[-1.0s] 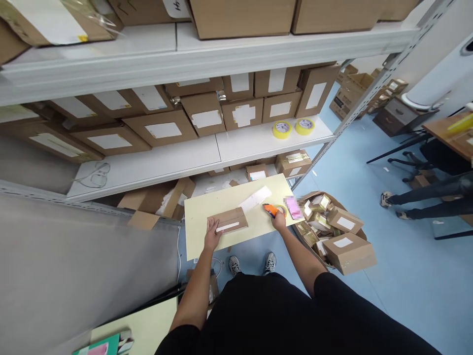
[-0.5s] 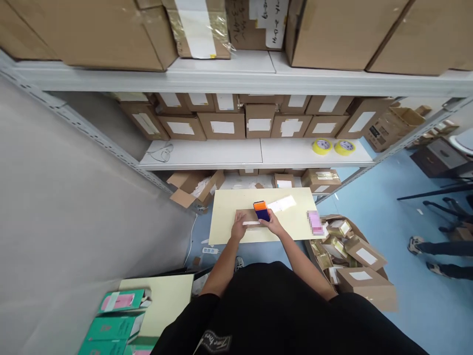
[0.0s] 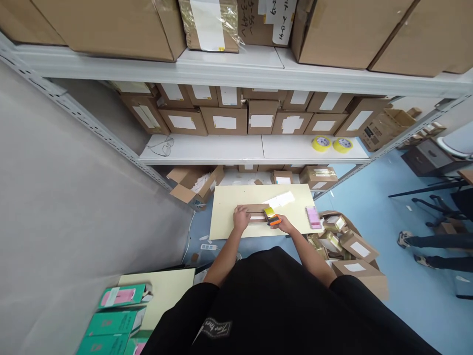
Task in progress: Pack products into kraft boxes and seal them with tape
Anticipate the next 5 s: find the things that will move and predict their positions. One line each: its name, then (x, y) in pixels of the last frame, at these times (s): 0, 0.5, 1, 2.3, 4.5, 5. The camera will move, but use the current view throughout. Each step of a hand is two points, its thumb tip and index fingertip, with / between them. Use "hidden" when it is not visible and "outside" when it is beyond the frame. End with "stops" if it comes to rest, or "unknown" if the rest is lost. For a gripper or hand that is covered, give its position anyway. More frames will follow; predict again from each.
orange and blue tape dispenser: (273, 219) (273, 220) (270, 218) (265, 212) (252, 213) (286, 213)
left hand: (252, 214)/(252, 209) (272, 218)/(269, 219) (266, 212)/(266, 216) (253, 203)/(256, 205) (242, 210)/(242, 211) (248, 212)/(245, 212)
right hand: (270, 228)/(270, 222) (270, 228)/(271, 223) (270, 227)/(269, 223) (264, 219)/(264, 213) (250, 215)/(258, 211) (280, 215)/(289, 210)

